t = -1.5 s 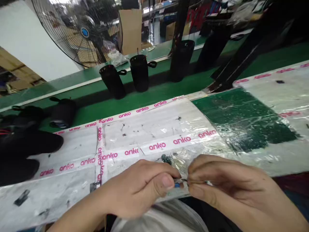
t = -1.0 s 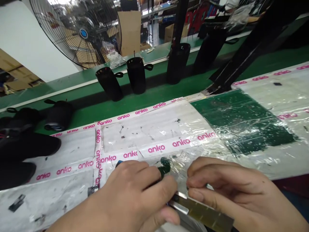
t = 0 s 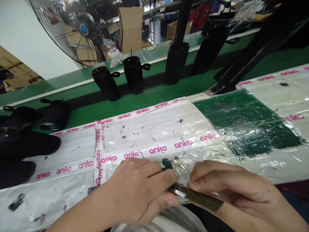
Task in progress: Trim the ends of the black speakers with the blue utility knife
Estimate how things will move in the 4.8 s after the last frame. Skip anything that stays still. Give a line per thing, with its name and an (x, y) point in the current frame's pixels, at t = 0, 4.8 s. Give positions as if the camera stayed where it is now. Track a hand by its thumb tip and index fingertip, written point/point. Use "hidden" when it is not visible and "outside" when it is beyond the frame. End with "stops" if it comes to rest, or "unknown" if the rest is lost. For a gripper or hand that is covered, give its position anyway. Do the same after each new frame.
blue utility knife: (181, 191) (192, 176)
left hand: (181, 204)/(173, 183) (165, 182)/(172, 179)
right hand: (176, 182)/(185, 178) (174, 176)/(177, 160)

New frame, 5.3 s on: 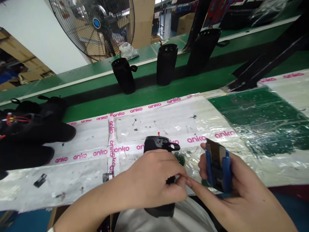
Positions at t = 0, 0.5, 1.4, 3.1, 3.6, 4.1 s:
blue utility knife: (218, 168) (216, 171) (219, 174) (216, 178) (210, 184) (210, 179)
black speaker with strap: (159, 177) (158, 168) (154, 175) (182, 179) (166, 184) (169, 182)
small yellow-handled tool: (171, 180) (171, 194) (127, 190) hidden hidden hidden
left hand: (182, 177)/(186, 185) (177, 195)/(171, 199) (138, 178)/(139, 183) (197, 181)/(176, 142) (185, 187)/(174, 152) (184, 186)/(173, 153)
right hand: (186, 170)/(195, 153) (185, 180)/(195, 151) (215, 171)/(205, 158) (199, 178)/(201, 161) (205, 190)/(203, 186) (201, 184)/(203, 174)

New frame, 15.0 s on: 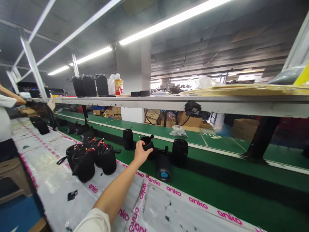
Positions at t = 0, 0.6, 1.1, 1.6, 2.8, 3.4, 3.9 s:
black speaker with strap: (147, 146) outside outside outside outside outside outside
left hand: (150, 144)/(146, 141) outside outside outside outside outside outside

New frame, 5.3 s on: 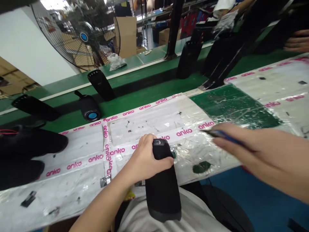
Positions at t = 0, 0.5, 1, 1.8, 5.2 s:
blue utility knife: (227, 137) (213, 181) (203, 186) (187, 160) hidden
black speaker with strap: (162, 180) (180, 179) (176, 185) (173, 185) hidden
left hand: (172, 159)/(158, 148) (181, 163)/(166, 140) (182, 167)/(164, 152) (187, 180)/(166, 155) (84, 100)/(78, 96)
right hand: (216, 135)/(206, 138) (194, 168)/(196, 160) (193, 176)/(186, 163) (209, 171)/(185, 156) unknown

